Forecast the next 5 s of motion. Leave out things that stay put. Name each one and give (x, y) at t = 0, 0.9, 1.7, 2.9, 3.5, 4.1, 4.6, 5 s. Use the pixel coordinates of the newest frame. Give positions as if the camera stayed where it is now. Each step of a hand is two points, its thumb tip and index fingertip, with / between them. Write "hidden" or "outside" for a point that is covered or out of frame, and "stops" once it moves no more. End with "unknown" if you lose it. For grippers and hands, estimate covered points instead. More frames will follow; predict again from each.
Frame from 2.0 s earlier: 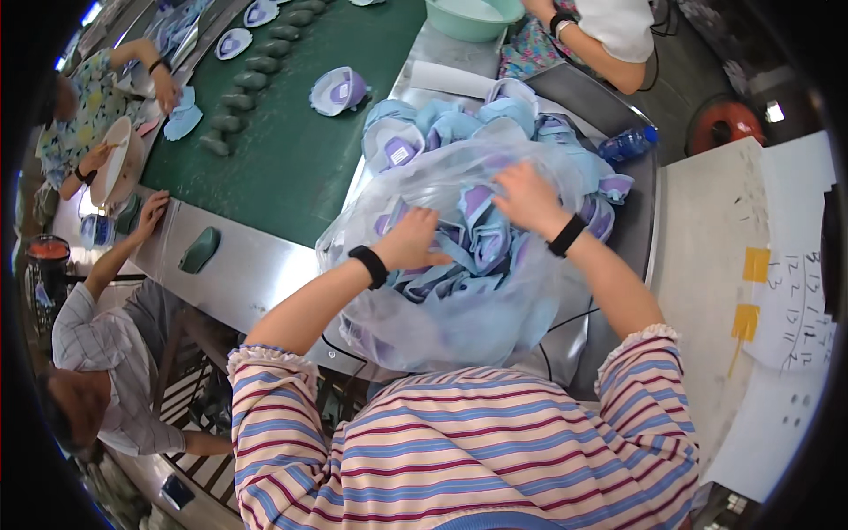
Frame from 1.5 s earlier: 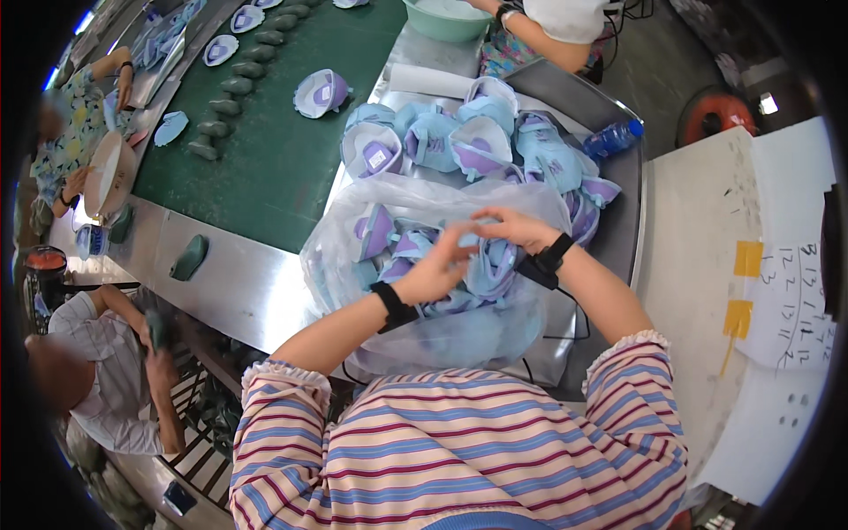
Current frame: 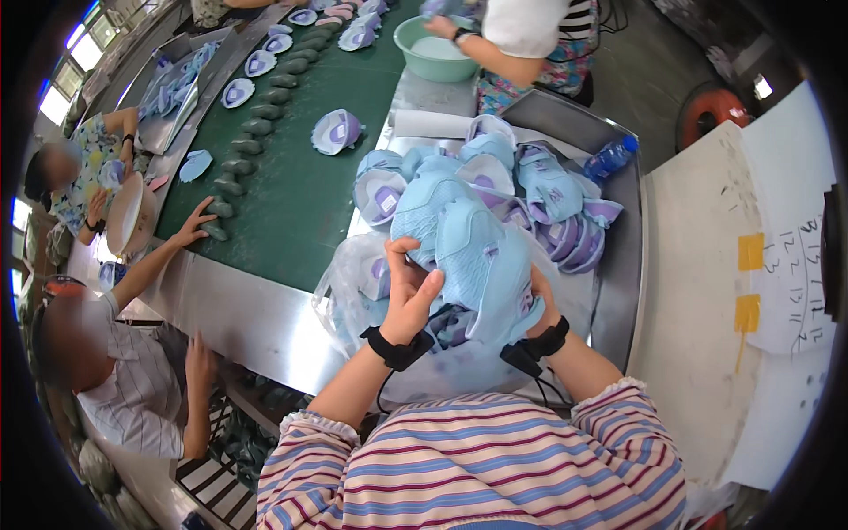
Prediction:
blue and purple shoe upper: (427, 209) (246, 208) (153, 198) stops
blue and purple shoe upper: (488, 272) (549, 193) stops
blue and purple shoe upper: hidden hidden hidden (346, 274) (395, 302) (382, 283) (345, 275) (355, 256)
blue and purple shoe upper: hidden hidden hidden (454, 282) (489, 287) (404, 238) (473, 252) (455, 260)
left hand: (436, 268)/(414, 243) (279, 205)/(272, 212) (392, 315)/(398, 291) (328, 281)/(327, 270) (367, 272)/(410, 276) (393, 280)/(387, 259) (336, 275)/(338, 272) (346, 283)/(339, 273)
right hand: (522, 265)/(502, 253) (455, 251)/(448, 247) (428, 286)/(424, 273) (453, 268)/(453, 250) (472, 256)/(453, 263) (458, 230)/(455, 211) (478, 240)/(453, 243) (466, 238)/(446, 241)

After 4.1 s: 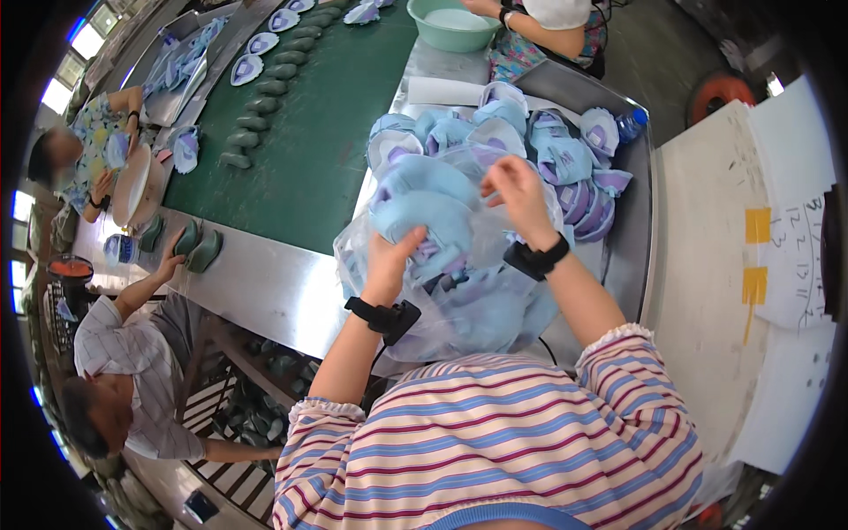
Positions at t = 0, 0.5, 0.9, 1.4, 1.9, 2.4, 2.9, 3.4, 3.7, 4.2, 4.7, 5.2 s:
translucent plastic bag: (450, 278) (450, 278) (450, 278) (450, 278) (450, 278) (450, 278) (450, 278) (450, 278) (450, 278) (429, 267) (438, 263) (432, 270)
blue and purple shoe upper: (421, 225) (372, 214) (387, 191) (404, 190) (325, 206) (416, 236) (267, 168) (176, 145) (192, 169) stops
blue and purple shoe upper: (427, 192) (492, 209) (474, 216) (443, 243) (440, 206) (459, 175) (496, 141) (491, 115) hidden hidden hidden hidden
left hand: (421, 229)/(413, 210) (361, 226)/(363, 222) (371, 234)/(364, 224) (397, 220)/(403, 206) (322, 232)/(323, 225) (438, 234)/(438, 219) (329, 188)/(329, 170) (194, 150)/(192, 143) (262, 150)/(264, 139) (353, 332)/(350, 325) (400, 276)/(403, 260) (374, 256)/(365, 248)
right hand: (485, 183)/(480, 166) (501, 195)/(475, 198) (491, 193)/(469, 196) (440, 220)/(439, 190) (446, 176)/(438, 170) (484, 159)/(493, 148) (524, 124)/(524, 122) (543, 197)/(542, 193) (471, 237)/(468, 233) (440, 292)/(415, 272) (442, 289)/(420, 274) (497, 241)/(495, 206)

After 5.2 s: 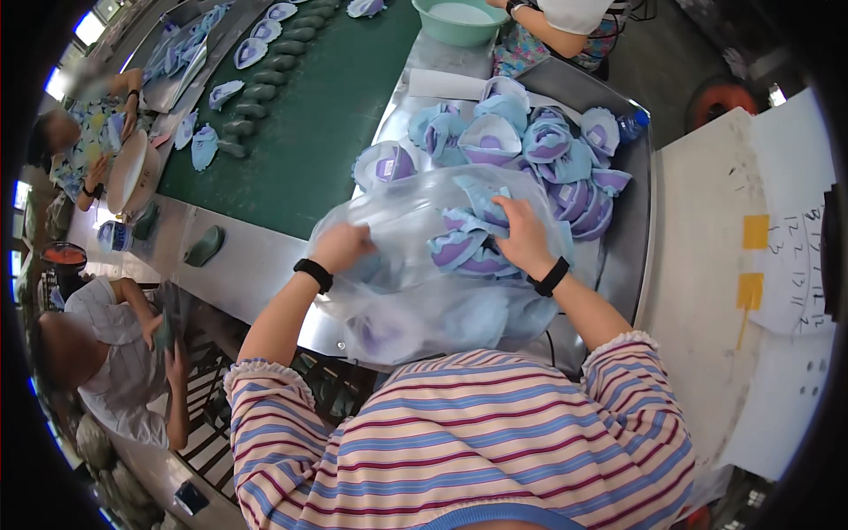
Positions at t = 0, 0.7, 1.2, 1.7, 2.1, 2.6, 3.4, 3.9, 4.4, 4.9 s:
translucent plastic bag: (431, 265) (433, 287) stops
blue and purple shoe upper: (364, 265) (346, 186) (408, 244) (549, 122) (515, 150) (515, 150) (515, 150) (515, 150) (515, 150) hidden
blue and purple shoe upper: (484, 209) (485, 196) (446, 257) (500, 124) hidden hidden hidden hidden hidden hidden
blue and purple shoe upper: hidden hidden hidden hidden (382, 190) (370, 262) (368, 231) (376, 180) (371, 141) (268, 170)
blue and purple shoe upper: (464, 249) (446, 243) (446, 243) (446, 243) (446, 243) (463, 166) (415, 214) (425, 227) (483, 236) (516, 153)
left hand: (371, 249)/(363, 241) (339, 204)/(344, 194) (407, 216)/(424, 211) (393, 218)/(403, 208) (373, 198)/(353, 176) (368, 259)/(379, 255) (377, 214)/(406, 203) (387, 217)/(397, 202) (365, 185)/(364, 175) (243, 165)/(252, 164)
right hand: (496, 238)/(496, 203) (494, 206)/(457, 190) (438, 232)/(421, 212) (565, 133)/(553, 134) (439, 205)/(453, 158) (489, 202)/(493, 170) (438, 233)/(428, 171) (477, 240)/(477, 211) (509, 242)/(513, 211) (543, 174)/(543, 164)

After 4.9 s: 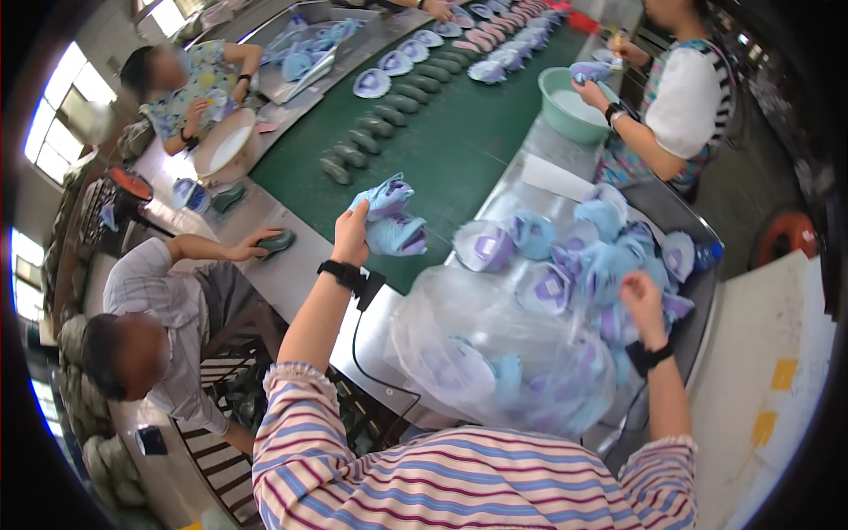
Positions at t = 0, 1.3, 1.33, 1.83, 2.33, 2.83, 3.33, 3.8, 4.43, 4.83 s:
translucent plastic bag: (497, 351) (498, 376) (498, 377) (502, 378) (525, 400) stops
blue and purple shoe upper: (391, 219) (321, 161) (321, 161) (321, 161) (321, 161) (321, 161) hidden hidden hidden hidden
blue and purple shoe upper: hidden hidden hidden hidden (514, 275) (496, 290) (464, 270) (470, 266) (551, 293) (542, 228)
blue and purple shoe upper: (457, 368) (464, 356) (463, 354) (499, 320) (520, 335) (525, 344) (540, 381) (510, 322) (562, 328) (621, 315)
left hand: (359, 198)/(367, 199) (446, 389)/(455, 361) (457, 381)/(468, 349) (482, 357)/(508, 342) (498, 327)/(501, 309) (494, 323)/(479, 330) (442, 282)/(437, 298) (460, 289)/(456, 301) (535, 307)/(532, 312) (557, 247)/(533, 225)
right hand: (623, 292)/(626, 283) (473, 379)/(466, 350) (472, 375)/(464, 348) (511, 345)/(507, 310) (536, 307)/(534, 291) (537, 337)/(544, 295) (553, 406)/(561, 407) (543, 359)/(544, 346) (600, 340)/(600, 325) (647, 329)/(652, 301)

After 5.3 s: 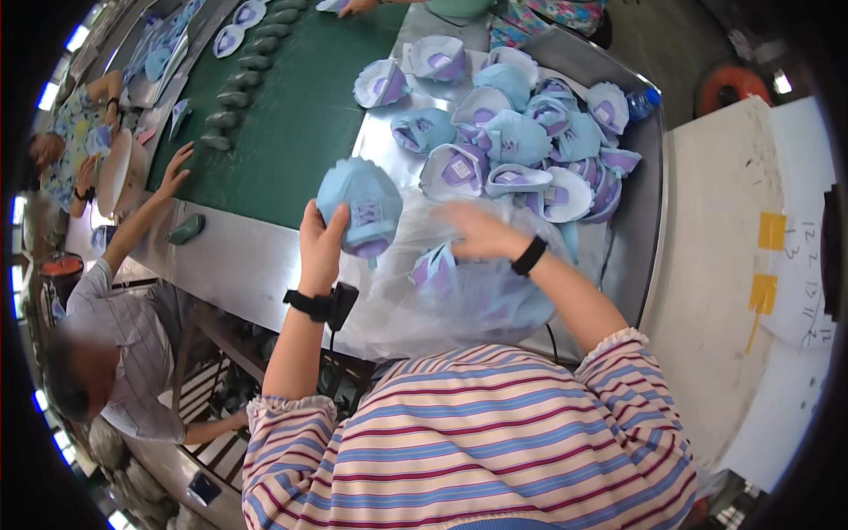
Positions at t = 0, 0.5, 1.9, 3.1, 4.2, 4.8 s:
translucent plastic bag: (457, 285) (457, 285) (457, 285) (424, 267) (392, 282) (412, 269)
blue and purple shoe upper: (360, 208) (382, 268) (336, 104) (300, 178) stops
blue and purple shoe upper: (435, 269) (452, 217) (464, 140) hidden hidden hidden
left hand: (345, 205)/(339, 192) (367, 246)/(396, 249) (396, 151)/(392, 128) (350, 207)/(361, 201) (370, 261)/(366, 235) (399, 216)/(392, 188)
right hand: (453, 242)/(433, 214) (501, 214)/(502, 205) (459, 194)/(487, 147) (479, 279)/(466, 266) (440, 264)/(439, 277) (447, 246)/(435, 234)

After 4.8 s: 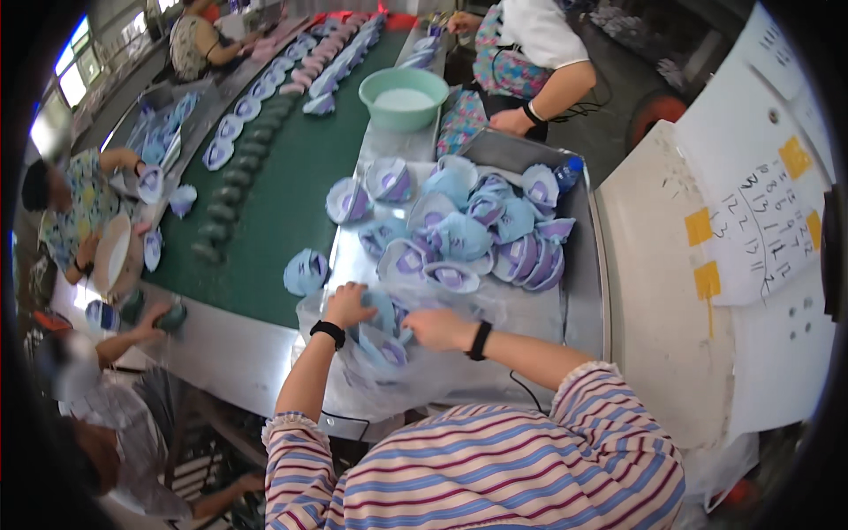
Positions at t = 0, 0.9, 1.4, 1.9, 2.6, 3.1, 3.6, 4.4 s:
blue and purple shoe upper: (376, 313) (325, 318) (323, 308) (339, 297) hidden hidden hidden hidden
blue and purple shoe upper: hidden (390, 308) (385, 305) (405, 289) (518, 213) (436, 297) (418, 320) (429, 287)
blue and purple shoe upper: hidden (416, 347) (416, 347) (416, 347) (416, 347) (416, 354) (362, 280) (379, 294)
left hand: (375, 313)/(365, 289) (314, 329)/(307, 331) (307, 325)/(302, 316) (318, 313)/(310, 294) (388, 383)/(387, 366) (411, 362)/(406, 338) (364, 301)/(366, 290) (352, 273)/(359, 264)
right hand: (419, 332)/(407, 323) (421, 315)/(420, 312) (403, 315)/(396, 309) (425, 259)/(407, 255) (541, 205)/(537, 204) (450, 268)/(432, 276) (434, 297)/(411, 277) (425, 257)/(405, 262)

